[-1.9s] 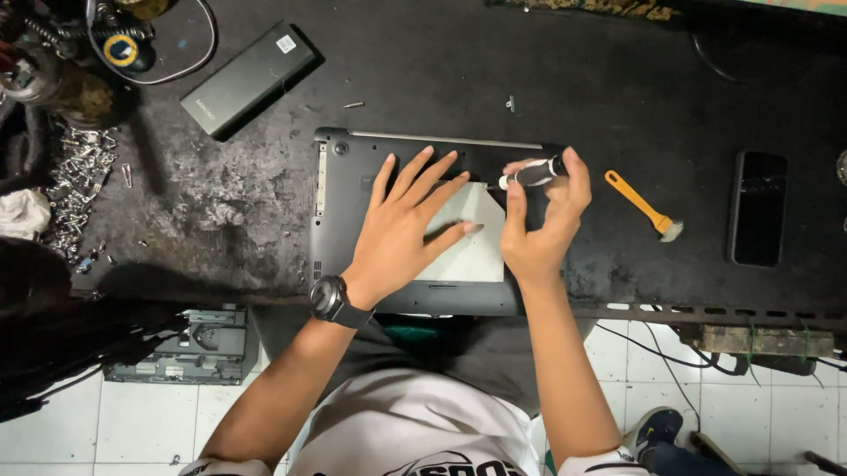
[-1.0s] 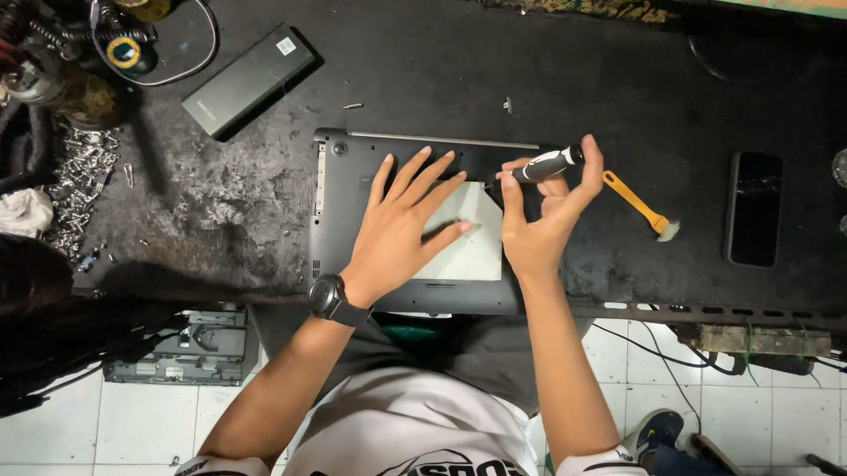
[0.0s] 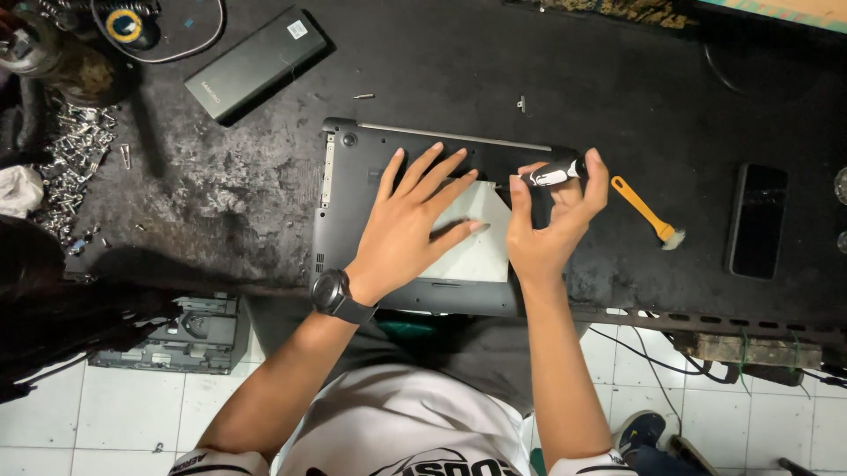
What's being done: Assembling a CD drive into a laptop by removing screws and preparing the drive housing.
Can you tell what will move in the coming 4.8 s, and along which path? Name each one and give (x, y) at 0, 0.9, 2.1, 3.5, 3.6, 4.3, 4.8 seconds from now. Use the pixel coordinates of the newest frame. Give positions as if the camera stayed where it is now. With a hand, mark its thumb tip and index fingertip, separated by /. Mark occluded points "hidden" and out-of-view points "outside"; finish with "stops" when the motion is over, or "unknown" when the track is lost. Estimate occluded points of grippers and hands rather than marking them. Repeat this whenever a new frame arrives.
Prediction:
black and white screwdriver: (552, 175) (543, 177) (598, 168) (604, 167) (601, 167) (557, 143) (588, 144)
slim CD drive: (461, 233) (461, 234) (470, 236) (457, 219) stops
silver metal drive cover plate: (461, 233) (461, 234) (470, 236) (457, 219) stops
left hand: (479, 224)/(475, 176) (480, 225)/(476, 177) (516, 197)/(510, 190) (454, 238)/(467, 194) (479, 232)/(462, 193) (484, 212)/(483, 166) (485, 216)/(479, 162)
right hand: (519, 178)/(592, 155) (519, 185)/(581, 158) (565, 169)/(652, 145) (563, 164)/(662, 153) (564, 162)/(657, 150) (525, 147)/(600, 119) (549, 137)/(647, 124)

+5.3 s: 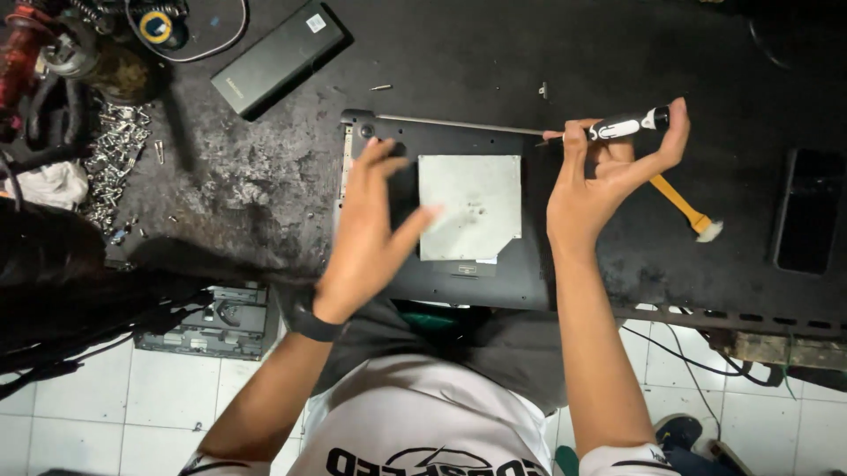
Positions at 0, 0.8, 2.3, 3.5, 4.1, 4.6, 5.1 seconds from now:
black and white screwdriver: (618, 128) (494, 107) (470, 121) (478, 117) (476, 117) (489, 112) (469, 121)
slim CD drive: (470, 208) (455, 205) stops
silver metal drive cover plate: (470, 208) (455, 205) stops
left hand: (435, 214)/(405, 163) (438, 203)/(429, 155) stops
right hand: (578, 114)/(682, 102) (460, 123)/(528, 66) (450, 139)/(497, 87) (455, 138)/(506, 80) (445, 140)/(509, 82) (460, 134)/(527, 72) (451, 138)/(492, 89)

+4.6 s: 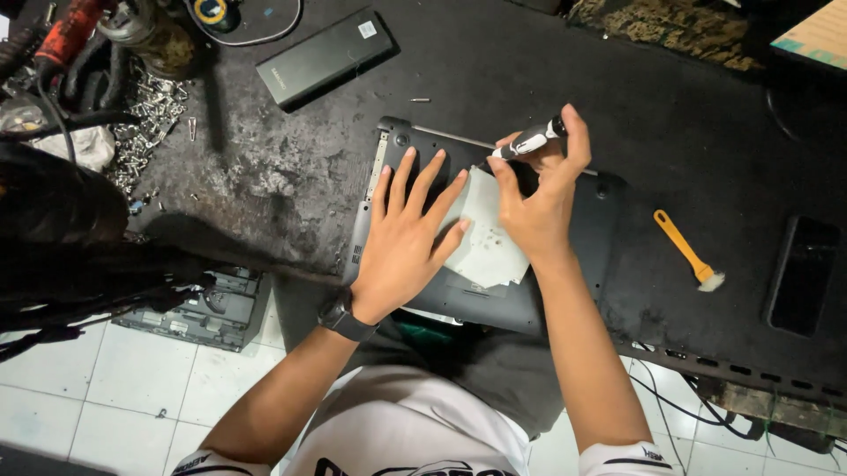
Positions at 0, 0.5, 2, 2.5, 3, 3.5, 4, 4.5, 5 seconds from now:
black and white screwdriver: (529, 140) (509, 146) (513, 147) (513, 144) (510, 147) (530, 134) (611, 134) (561, 173) (633, 240)
slim CD drive: (480, 227) (480, 228) (480, 228) (480, 228) (480, 229) (481, 228) (487, 230) (480, 239) (497, 274)
silver metal drive cover plate: (480, 227) (480, 228) (480, 228) (480, 228) (480, 229) (481, 228) (487, 230) (480, 239) (497, 274)
left hand: (465, 222)/(465, 176) (466, 221)/(465, 175) (465, 221)/(468, 176) (468, 222)/(468, 173) (468, 222)/(468, 172) (468, 221)/(468, 173) (482, 237)/(459, 172) (469, 212)/(459, 190) (495, 254)/(515, 232)
right hand: (497, 156)/(573, 109) (487, 159)/(536, 120) (493, 160)/(546, 116) (497, 162)/(532, 123) (493, 167)/(528, 128) (492, 156)/(561, 103) (565, 149)/(542, 123) (476, 216)/(501, 182) (524, 245)/(529, 240)

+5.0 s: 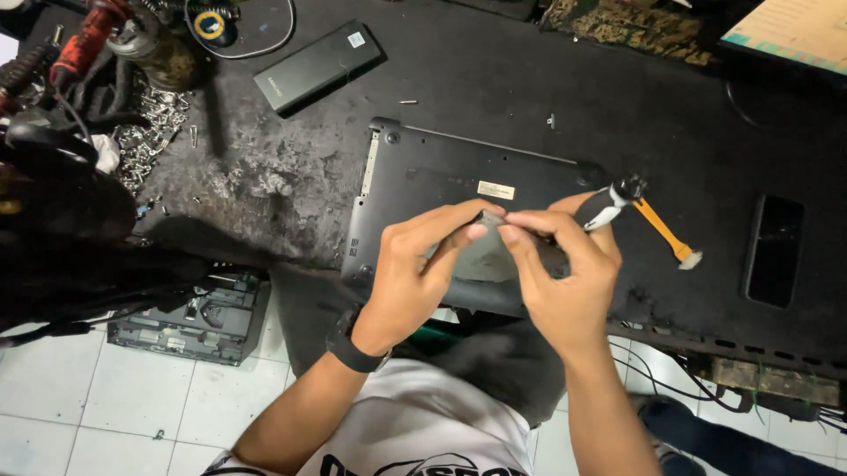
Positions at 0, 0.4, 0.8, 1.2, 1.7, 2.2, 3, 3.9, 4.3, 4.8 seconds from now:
black and white screwdriver: (603, 209) (632, 214) (631, 209) (616, 187) (631, 178) (561, 184) (554, 183) (552, 174) (555, 151) (572, 169)
slim CD drive: (484, 249) (523, 242) (516, 245) (508, 260) (499, 246) (512, 263) (510, 268) (510, 259) (507, 247) (503, 248)
silver metal drive cover plate: (484, 249) (523, 242) (516, 245) (508, 260) (499, 246) (512, 263) (510, 268) (510, 259) (507, 247) (503, 248)
left hand: (481, 228)/(498, 207) (486, 232)/(514, 221) (493, 234)/(516, 222) (495, 232)/(517, 221) (490, 192)/(502, 176) (477, 200)/(504, 204) (474, 209)/(493, 219) (470, 208)/(485, 214) (470, 198)/(481, 205) (466, 198)/(482, 209)
right hand: (507, 222)/(512, 217) (519, 238)/(532, 229) (521, 233)/(533, 232) (520, 228)/(532, 239) (559, 199)/(554, 178) (524, 228)/(534, 238) (517, 233)/(531, 242) (511, 222)/(524, 223) (508, 205)/(518, 191) (522, 182)/(632, 138)

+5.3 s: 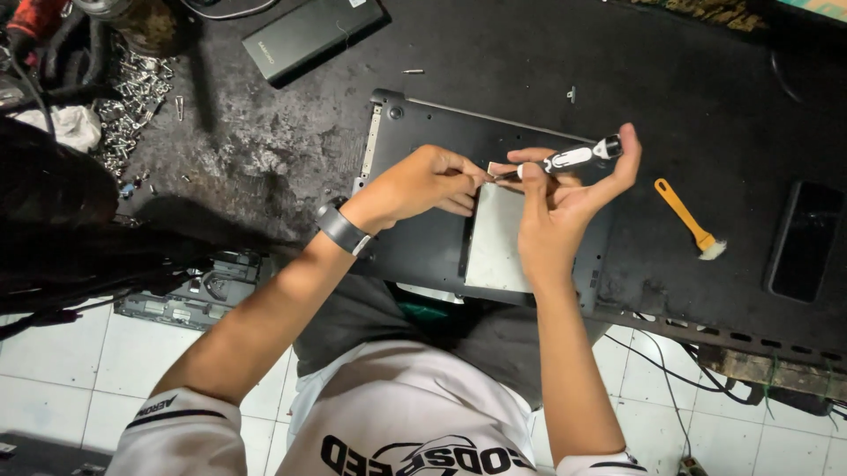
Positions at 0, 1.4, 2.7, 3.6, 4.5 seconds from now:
black and white screwdriver: (566, 160) (538, 173) (534, 173) (546, 162) (572, 159)
right hand: (534, 156)/(618, 127) (503, 176)/(583, 153) (494, 178)/(580, 147) (516, 171)/(603, 132) (559, 155)/(613, 115)

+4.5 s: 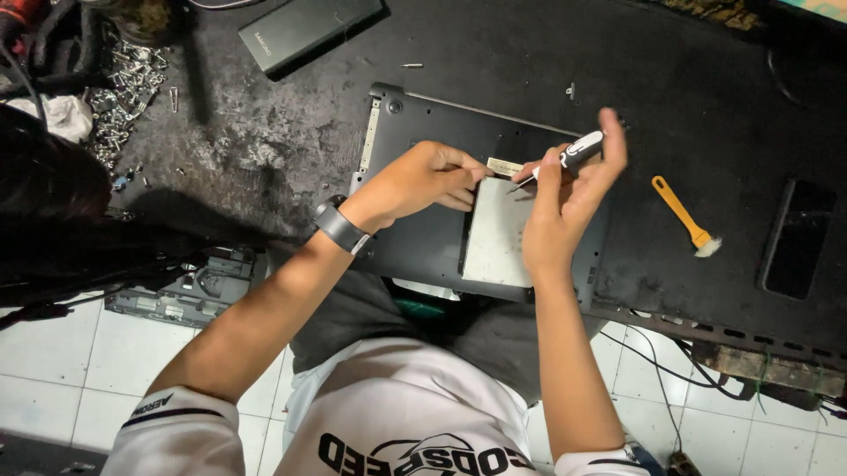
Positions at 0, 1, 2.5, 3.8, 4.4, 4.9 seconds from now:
black and white screwdriver: (573, 155) (509, 149) (683, 185) (629, 205) stops
slim CD drive: (506, 234) (508, 239) (517, 239) (498, 212) (499, 231) (494, 211)
silver metal drive cover plate: (506, 234) (508, 239) (517, 239) (498, 212) (499, 231) (507, 249)
left hand: (487, 176)/(498, 179) (487, 201)/(489, 178) (496, 226)/(500, 183) (448, 169)/(502, 167) (472, 178)/(517, 167) (467, 183)/(512, 165)
right hand: (560, 151)/(615, 111) (494, 184)/(495, 180) (664, 197)/(714, 147) (529, 232)/(549, 197) (495, 237)/(563, 174) (532, 230)/(546, 211)

